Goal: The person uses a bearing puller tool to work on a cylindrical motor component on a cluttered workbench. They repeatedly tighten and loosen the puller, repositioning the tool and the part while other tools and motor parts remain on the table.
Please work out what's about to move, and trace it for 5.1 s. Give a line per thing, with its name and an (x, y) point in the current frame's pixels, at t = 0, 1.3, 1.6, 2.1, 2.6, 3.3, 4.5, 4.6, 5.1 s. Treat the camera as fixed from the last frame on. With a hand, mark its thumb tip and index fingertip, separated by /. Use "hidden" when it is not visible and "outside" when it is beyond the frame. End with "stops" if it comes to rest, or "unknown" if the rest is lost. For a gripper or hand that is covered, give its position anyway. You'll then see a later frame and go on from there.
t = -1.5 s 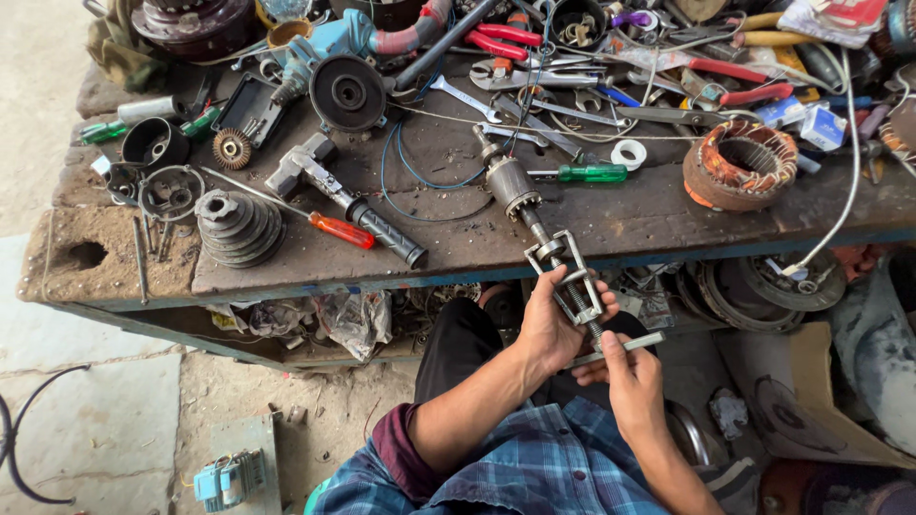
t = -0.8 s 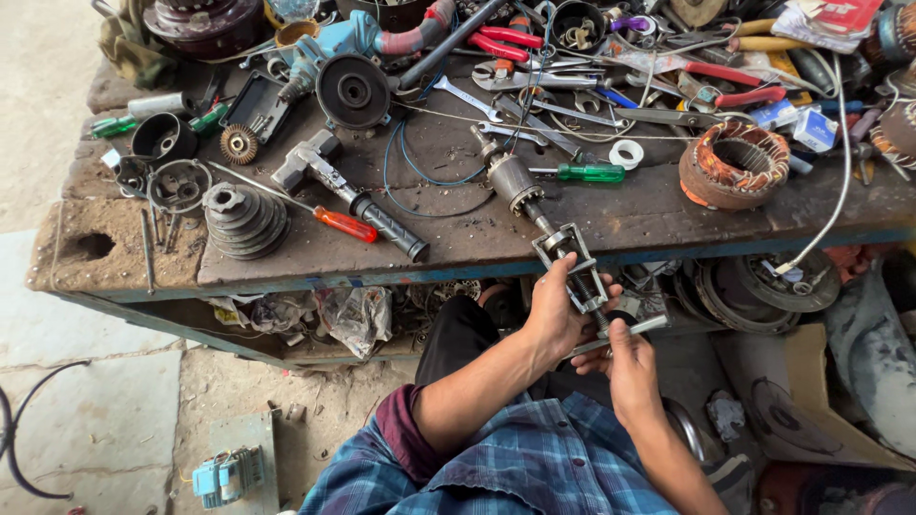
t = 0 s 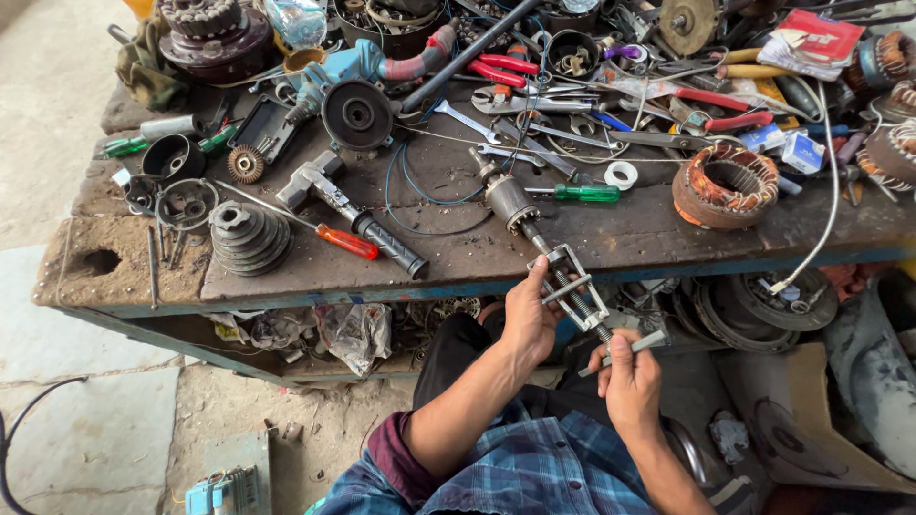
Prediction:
metal bearing puller with T-handle: (580, 300) (586, 369) (596, 369) (600, 353) (604, 334) (607, 317) (638, 250) (645, 248) (648, 245)
small steel ball bearing: (555, 257) (555, 324) (562, 338) (580, 326) (574, 295) (577, 282) (641, 195) stops
left hand: (540, 260)/(564, 269) (557, 336)/(560, 331) (562, 367)/(558, 330) (571, 346)/(568, 334) (549, 290)/(572, 312) (564, 272)/(587, 296) (481, 222)/(483, 183) (503, 240)/(494, 203) (527, 238)/(509, 198)
right hand: (620, 338)/(603, 342) (636, 411)/(618, 395) (640, 403)/(625, 380) (669, 381)/(636, 370) (665, 372)/(657, 362) (682, 358)/(657, 353) (707, 258)/(679, 267) (712, 259)/(683, 267) (716, 258)/(687, 263)

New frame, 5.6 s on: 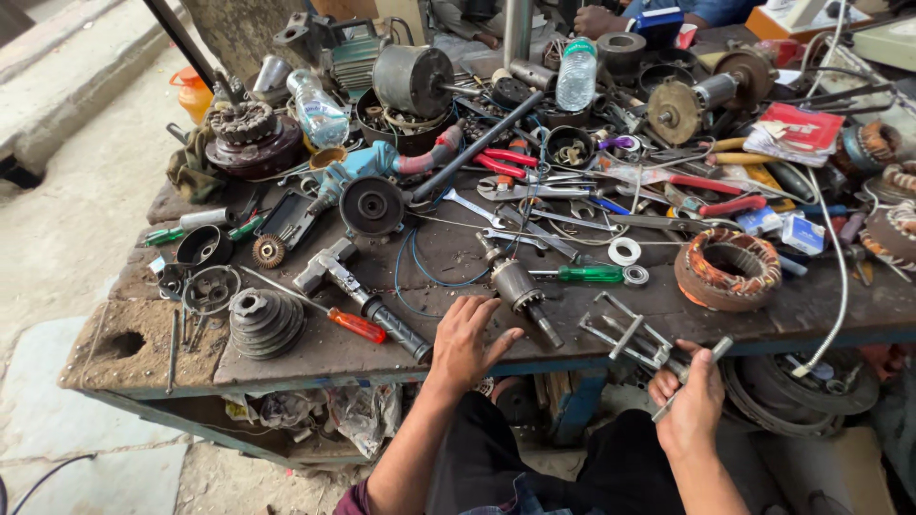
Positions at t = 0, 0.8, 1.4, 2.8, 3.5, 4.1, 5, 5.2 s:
metal bearing puller with T-handle: (638, 339) (617, 290) (616, 288) (620, 304) (595, 328) (602, 409) (557, 443) (558, 446)
cylindrical motor armature: (515, 285) (517, 291) (520, 280) (502, 301) (513, 310) (505, 285) stops
left hand: (520, 331)/(497, 300) (538, 280)/(478, 251) (543, 289)/(500, 234) (303, 136)/(250, 96) (523, 337)/(505, 288) (543, 398)/(528, 343) (546, 473)/(550, 427) (546, 473)/(547, 423)
right hand: (707, 351)/(678, 346) (675, 282)/(668, 287) (673, 279)/(669, 284) (672, 291)/(669, 299) (670, 338)/(666, 340) (666, 413)/(662, 411) (637, 461)/(626, 444) (672, 453)/(661, 441)

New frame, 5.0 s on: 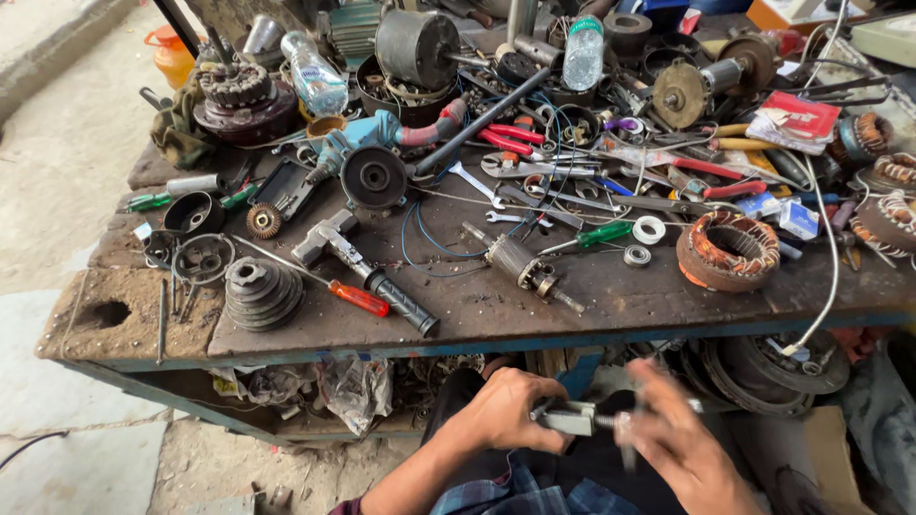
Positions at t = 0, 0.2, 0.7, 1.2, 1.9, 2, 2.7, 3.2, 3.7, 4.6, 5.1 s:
metal bearing puller with T-handle: (570, 416) (571, 418) (582, 424) (582, 415) (585, 405) (584, 406) (597, 386) (598, 376) (639, 358) (614, 334) (563, 357)
left hand: (560, 444)/(562, 401) (559, 443)/(560, 398) (567, 453)/(571, 402) (568, 444)/(576, 389) (565, 442)/(578, 372) (566, 440)/(578, 374) (581, 418)/(586, 357) (580, 409)/(583, 343) (605, 375)/(626, 303) (545, 347)/(529, 312) (517, 368)/(542, 352)
right hand: (648, 433)/(637, 417) (679, 427)/(669, 416) (654, 432)/(642, 403) (672, 421)/(655, 403) (676, 427)/(662, 400) (671, 424)/(661, 393) (710, 416)/(690, 391) (737, 438)/(703, 407) (712, 397)/(681, 380) (688, 384)/(668, 369) (644, 395)/(620, 383)

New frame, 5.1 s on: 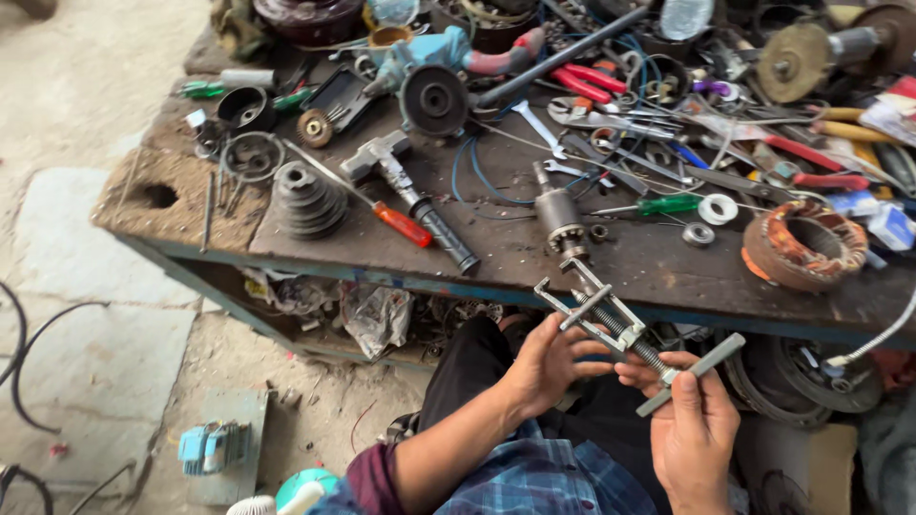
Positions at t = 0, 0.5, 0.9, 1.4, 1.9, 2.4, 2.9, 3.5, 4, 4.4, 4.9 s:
metal bearing puller with T-handle: (607, 318) (605, 324) (622, 340) (640, 319) (651, 327) (662, 318) (659, 311) (678, 320) (667, 323) (668, 330) (654, 326)
left hand: (557, 319)/(583, 308) (558, 297)/(586, 292) (589, 327)/(604, 298) (602, 298)/(625, 295) (616, 294)/(637, 296) (632, 297)/(650, 293) (615, 276)/(665, 289) (628, 289)/(674, 298) (626, 290)/(666, 305) (629, 295)/(669, 307) (619, 292)/(661, 301)
right hand: (687, 372)/(662, 355) (687, 417)/(680, 395) (705, 395)/(680, 372) (716, 406)/(684, 389) (699, 373)/(647, 398) (698, 382)/(687, 375) (752, 472)/(743, 461) (782, 450)/(796, 437) (719, 433)/(726, 407) (779, 435)/(765, 410) (755, 449)/(756, 424)

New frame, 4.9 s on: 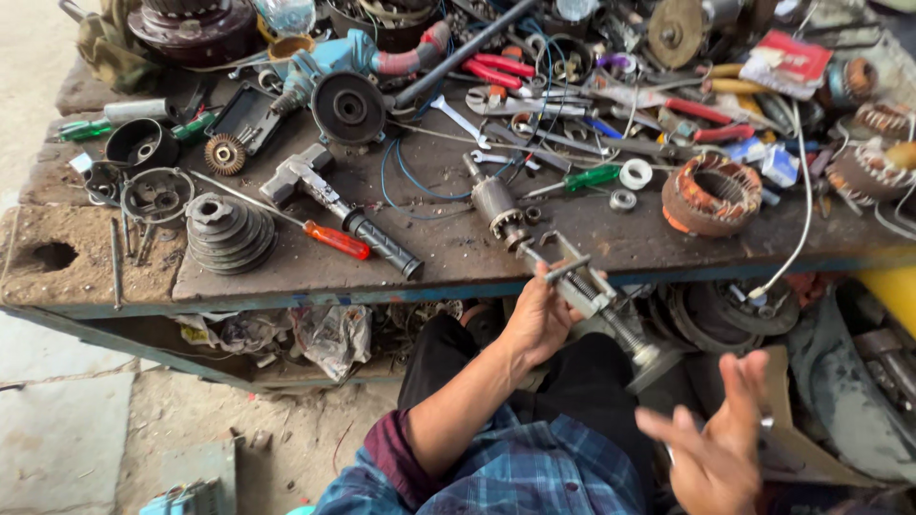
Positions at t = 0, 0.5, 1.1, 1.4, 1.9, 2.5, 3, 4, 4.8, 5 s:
metal bearing puller with T-handle: (582, 286) (591, 286) (593, 295) (588, 284) (583, 298) (585, 303) (577, 295) (591, 298) (591, 306) (597, 297)
left hand: (544, 261)/(585, 260) (546, 268)/(591, 264) (552, 273)/(599, 269) (543, 264)/(593, 264) (543, 279)/(589, 269) (539, 284)/(590, 271) (533, 277)/(581, 265) (547, 289)/(592, 269) (548, 271)/(607, 273) (555, 276)/(594, 283)
right hand: (685, 379)/(681, 356) (682, 367)/(639, 382) (683, 371)/(628, 378) (668, 405)/(654, 364) (681, 377)/(614, 409) (701, 387)/(628, 413) (707, 415)/(682, 393) (679, 385)/(626, 374) (640, 359)/(613, 359) (643, 348)/(629, 346)

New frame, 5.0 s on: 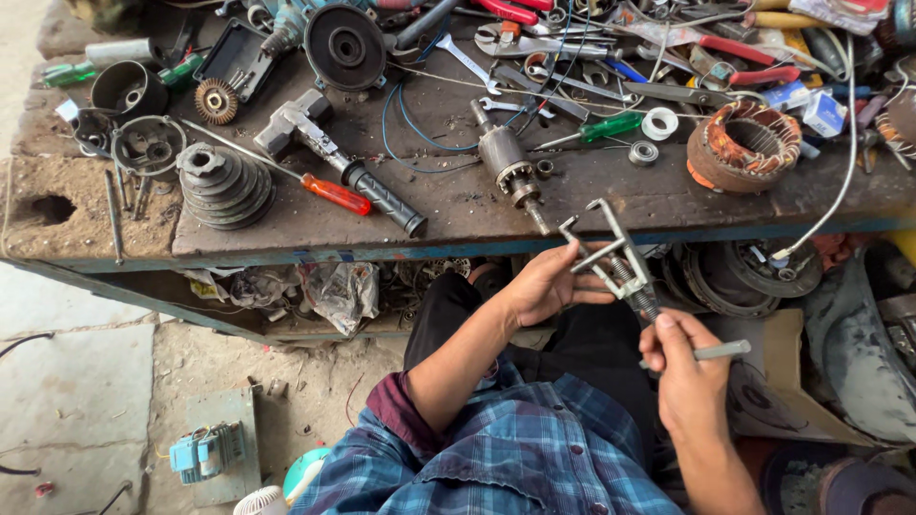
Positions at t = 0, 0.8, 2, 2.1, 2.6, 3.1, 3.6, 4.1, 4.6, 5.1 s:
metal bearing puller with T-handle: (617, 263) (568, 228) (558, 232) (556, 230) (560, 225) (566, 226) (564, 228) (572, 222) (571, 216) (573, 214)
cylindrical motor armature: (505, 154) (505, 154) (530, 145) (530, 149) (536, 149) (534, 145) (540, 149) stops
left hand: (574, 240)/(614, 247) (528, 210)/(542, 230) (562, 231)/(579, 244) (560, 229)/(578, 242) (566, 226)/(583, 236) (573, 226)/(590, 233) (584, 228)/(595, 232) (600, 229)/(607, 233) (603, 231)/(610, 228) (610, 221)/(619, 230)
right hand: (663, 317)/(648, 315) (625, 273)/(600, 277) (587, 336)/(640, 294) (605, 335)/(618, 305) (601, 304)/(584, 308) (638, 318)/(599, 339) (610, 344)/(636, 325) (612, 348)/(603, 334) (640, 320)/(660, 299) (652, 304)/(630, 300)

